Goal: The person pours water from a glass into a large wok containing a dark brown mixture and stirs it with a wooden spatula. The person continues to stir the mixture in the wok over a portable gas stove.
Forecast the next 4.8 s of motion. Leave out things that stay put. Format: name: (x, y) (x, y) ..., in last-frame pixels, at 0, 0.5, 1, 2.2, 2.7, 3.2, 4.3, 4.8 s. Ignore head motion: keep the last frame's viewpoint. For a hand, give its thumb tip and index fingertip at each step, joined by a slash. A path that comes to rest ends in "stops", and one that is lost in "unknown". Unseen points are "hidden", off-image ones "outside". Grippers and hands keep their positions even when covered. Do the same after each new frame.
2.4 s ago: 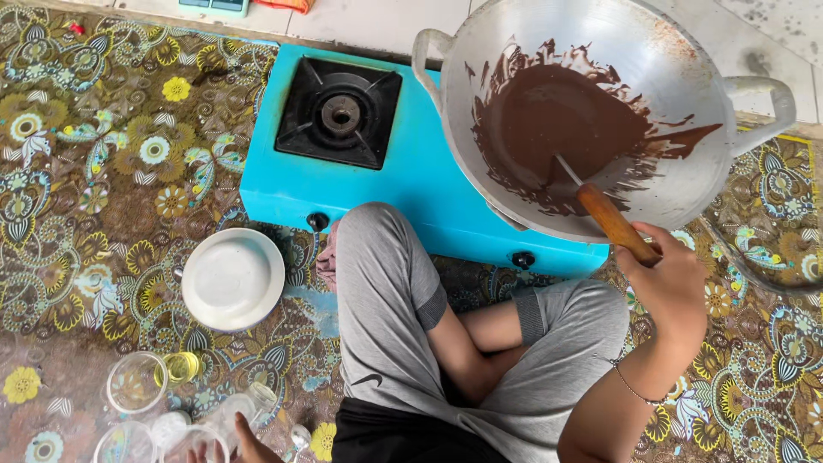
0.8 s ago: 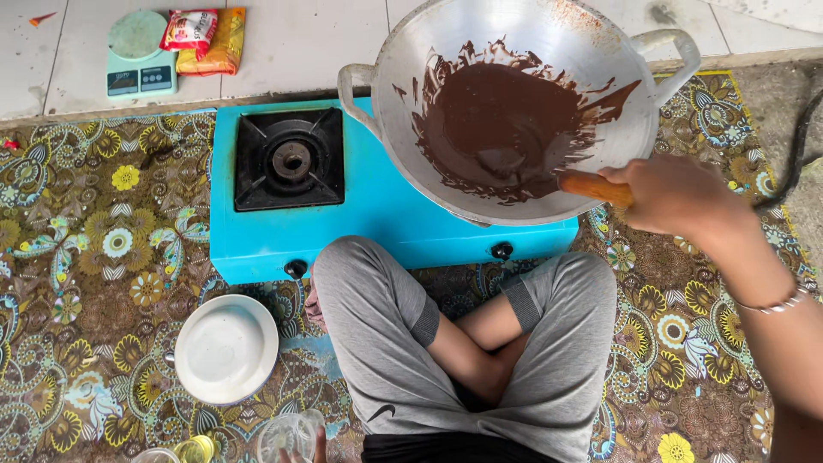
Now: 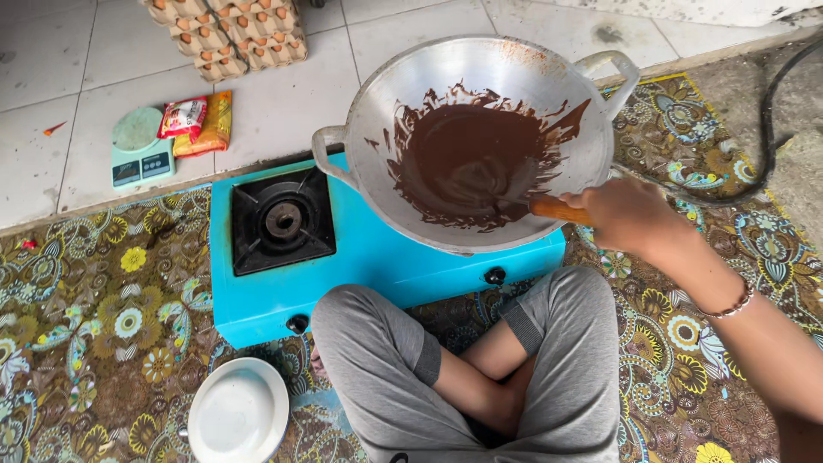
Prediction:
metal spatula with wooden handle: (532, 205) (538, 199) (538, 195) (520, 187) (523, 212) (504, 210) (512, 204) (511, 201)
right hand: (606, 227)/(566, 199) (599, 219)/(571, 197) (592, 218)/(558, 194) (581, 214)/(534, 185) (591, 236)/(558, 210) (562, 249)/(536, 218) (559, 239)/(537, 209) (560, 234)/(538, 205)

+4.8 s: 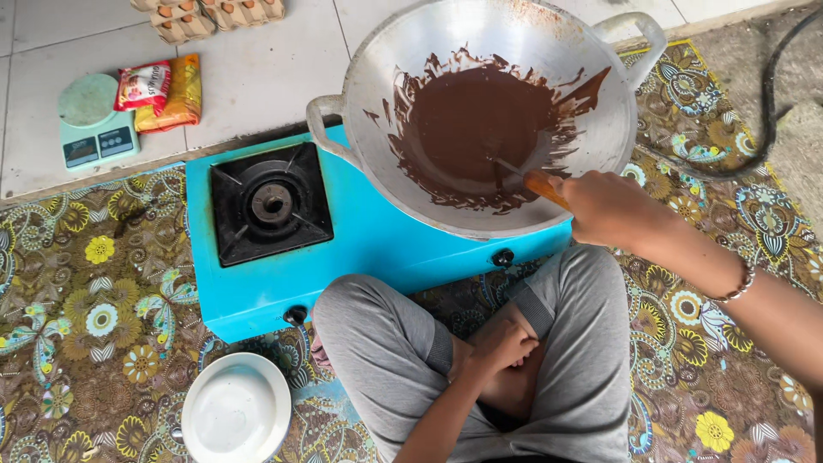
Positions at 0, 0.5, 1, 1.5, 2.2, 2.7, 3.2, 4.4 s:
metal spatula with wooden handle: (530, 180) (530, 175) (534, 177) (525, 178) (533, 165) (547, 194) (528, 186) (496, 166)
right hand: (585, 216)/(558, 184) (592, 221)/(561, 195) (602, 211)/(562, 187) (584, 220)/(567, 207) (586, 194)/(564, 184) (632, 227)/(571, 193) (589, 212)/(560, 187) (541, 206)/(515, 166)

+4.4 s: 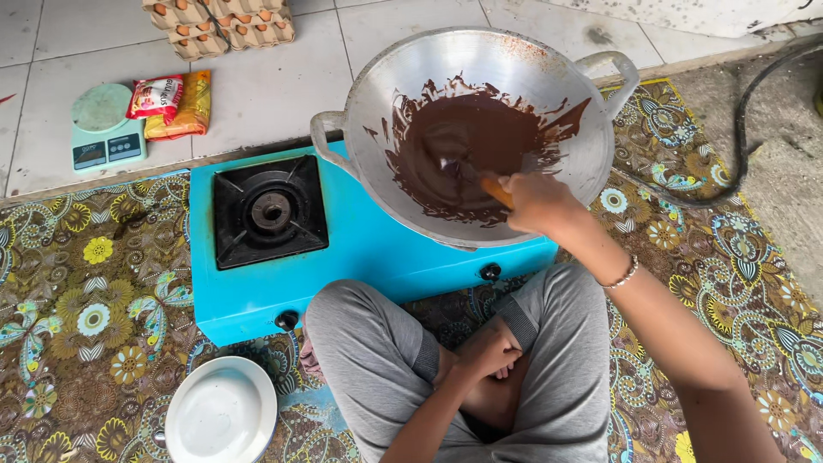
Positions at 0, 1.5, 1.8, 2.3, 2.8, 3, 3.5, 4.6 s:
metal spatula with wooden handle: (486, 183) (502, 209) (520, 201) (507, 210) (489, 212) (493, 181) (512, 159) (518, 196)
right hand: (527, 220)/(504, 183) (545, 237)/(520, 211) (555, 233)/(537, 211) (542, 239)/(522, 206) (517, 257)/(511, 222) (520, 228)/(515, 199) (571, 180)/(595, 197) (608, 220)/(550, 192)

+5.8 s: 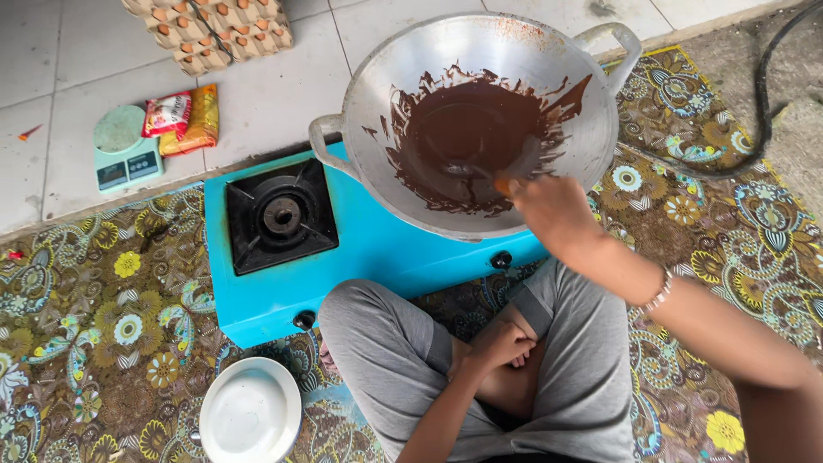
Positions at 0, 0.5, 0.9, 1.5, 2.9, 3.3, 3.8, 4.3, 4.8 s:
metal spatula with wooden handle: (500, 183) (490, 185) (498, 168) (519, 153) (525, 186) (522, 176) (524, 185) (526, 185) (533, 185)
left hand: (536, 347)/(529, 357) (536, 346)/(528, 360) (536, 347)/(529, 359) (554, 362)/(530, 362) stops
right hand: (537, 205)/(526, 196) (530, 207)/(514, 197) (535, 193)/(519, 183) (585, 180)/(538, 146) (576, 195)/(541, 174) (566, 191)/(537, 167) (579, 198)/(543, 171) (586, 194)/(546, 168) (592, 195)/(554, 170)

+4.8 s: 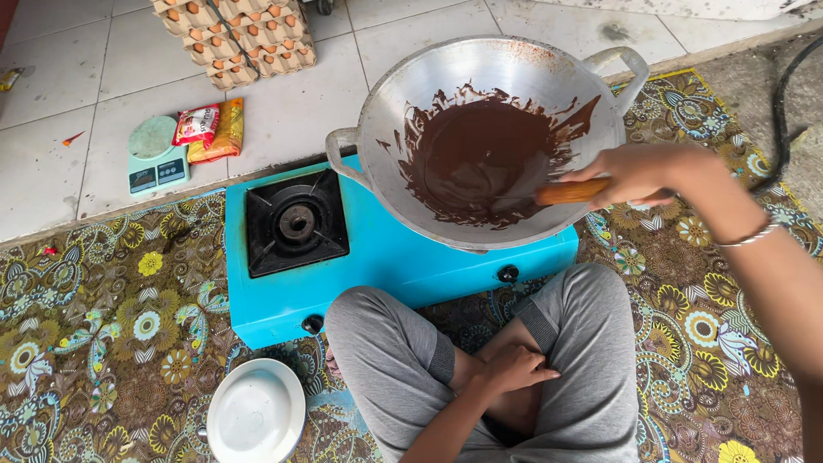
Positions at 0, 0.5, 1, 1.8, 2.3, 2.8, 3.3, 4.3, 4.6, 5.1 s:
metal spatula with wooden handle: (539, 195) (528, 188) (535, 183) (561, 158) (559, 155) (555, 163) (556, 151) (542, 188) (519, 174) (514, 180)
right hand: (596, 207)/(561, 182) (579, 203)/(548, 177) (582, 201)/(568, 172) (667, 170)/(624, 147) (658, 163)/(625, 149) (657, 168)/(621, 149) (663, 161)/(628, 143) (599, 215)/(579, 177) (562, 201)/(544, 171) (563, 207)/(541, 181)

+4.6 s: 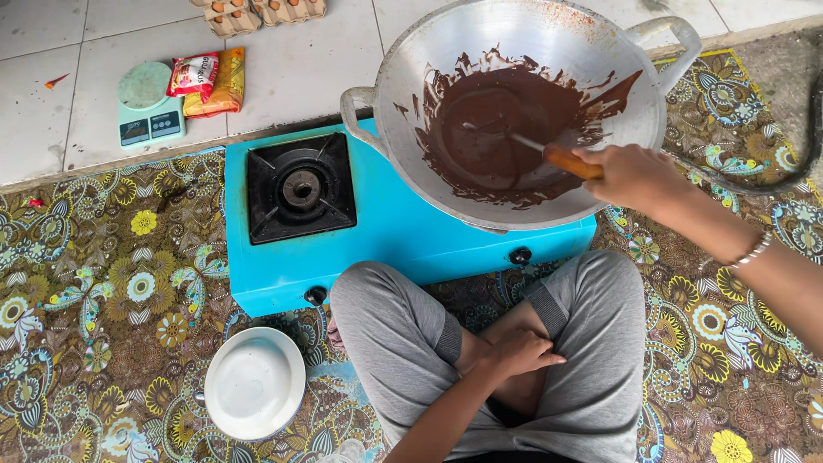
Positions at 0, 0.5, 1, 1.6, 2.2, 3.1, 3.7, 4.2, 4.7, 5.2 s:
metal spatula with wooden handle: (548, 153) (544, 160) (544, 154) (550, 179) (511, 184) (534, 185) (568, 188) (558, 184) (534, 176) (530, 173)
left hand: (563, 362)/(535, 358) (564, 362)/(533, 358) (565, 362)/(534, 358) (564, 363)/(534, 357) (564, 362)/(534, 358) (563, 315)/(578, 314) (616, 223)/(636, 217) (609, 233)/(599, 255) (567, 242)/(563, 250) (565, 242)/(560, 247)
right hand: (592, 186)/(575, 152) (597, 193)/(573, 163) (580, 190)/(568, 160) (577, 211)/(556, 187) (547, 207)/(526, 182) (558, 211)/(562, 197) (625, 213)/(616, 186) (630, 240)/(618, 224) (584, 253)/(574, 230) (578, 253)/(568, 230)

